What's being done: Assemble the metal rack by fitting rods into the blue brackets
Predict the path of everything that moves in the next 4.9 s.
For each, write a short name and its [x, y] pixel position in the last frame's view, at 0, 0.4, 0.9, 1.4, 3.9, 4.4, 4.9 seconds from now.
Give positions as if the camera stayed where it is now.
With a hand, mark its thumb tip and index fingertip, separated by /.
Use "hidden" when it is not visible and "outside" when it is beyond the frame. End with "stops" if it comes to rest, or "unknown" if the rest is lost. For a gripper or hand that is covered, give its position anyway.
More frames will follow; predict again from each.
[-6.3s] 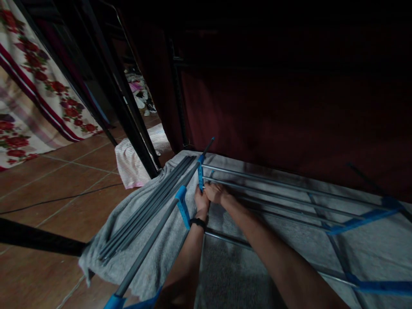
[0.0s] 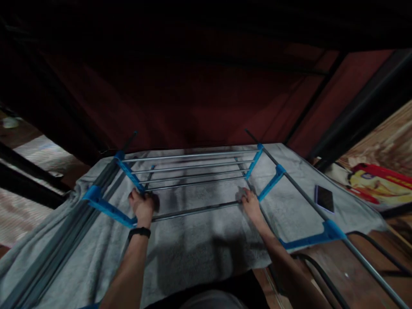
left hand: [148, 194]/[143, 189] [182, 214]/[183, 214] [185, 211]/[183, 217] [183, 210]/[184, 212] unknown
right hand: [245, 196]/[243, 189] [232, 208]/[233, 203] [231, 207]/[233, 207] [233, 213]/[231, 204] [233, 224]/[228, 217] stops

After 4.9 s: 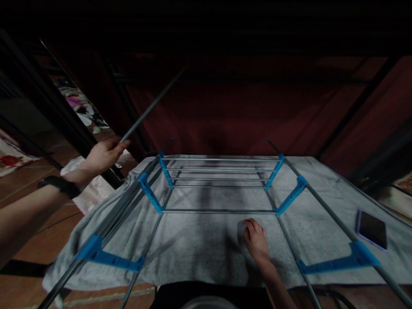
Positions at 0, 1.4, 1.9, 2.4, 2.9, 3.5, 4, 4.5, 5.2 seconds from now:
thin gray metal rod: [142, 118] [237, 209] [230, 218] [231, 221] [230, 220] [229, 218] [228, 217] [230, 215] [231, 213]
left hand: [127, 143]/[126, 145] [203, 210]/[211, 204] [206, 217]/[212, 213] [208, 223]/[214, 218] [207, 224]/[215, 220] [206, 221]/[214, 216] [204, 219]/[212, 214] [203, 218]/[212, 212] [201, 217]/[212, 210]
right hand: [248, 231]/[243, 224] [250, 231]/[247, 223] [268, 230]/[265, 224] [269, 227]/[268, 225] [267, 228]/[266, 225] [266, 226]/[265, 224] [265, 224]/[264, 221] [267, 220]/[267, 219] [267, 216]/[267, 216]

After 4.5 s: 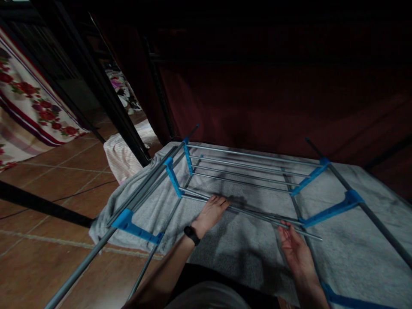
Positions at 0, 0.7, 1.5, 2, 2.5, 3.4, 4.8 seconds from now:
thin gray metal rod: [248, 213] [250, 211] [233, 200] [229, 201] [230, 201] [227, 197] [229, 197]
left hand: [220, 210]/[230, 206] [219, 209]/[230, 204] [280, 206]/[285, 205] [305, 223]/[306, 219] [310, 225]/[308, 221] [312, 219]/[307, 218] [283, 225]/[289, 224]
right hand: [291, 229]/[291, 227] [292, 225]/[292, 225] [290, 214]/[287, 214] unknown

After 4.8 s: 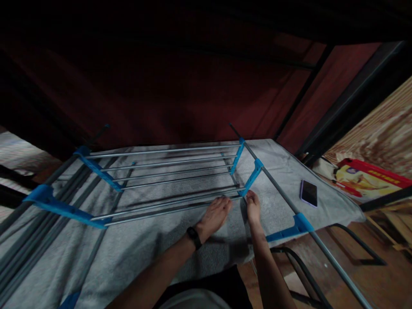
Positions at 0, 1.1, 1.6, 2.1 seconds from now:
left hand: [227, 207]/[232, 204] [215, 205]/[221, 201] [216, 204]/[222, 200] unknown
right hand: [249, 196]/[247, 191] [240, 197]/[241, 193] stops

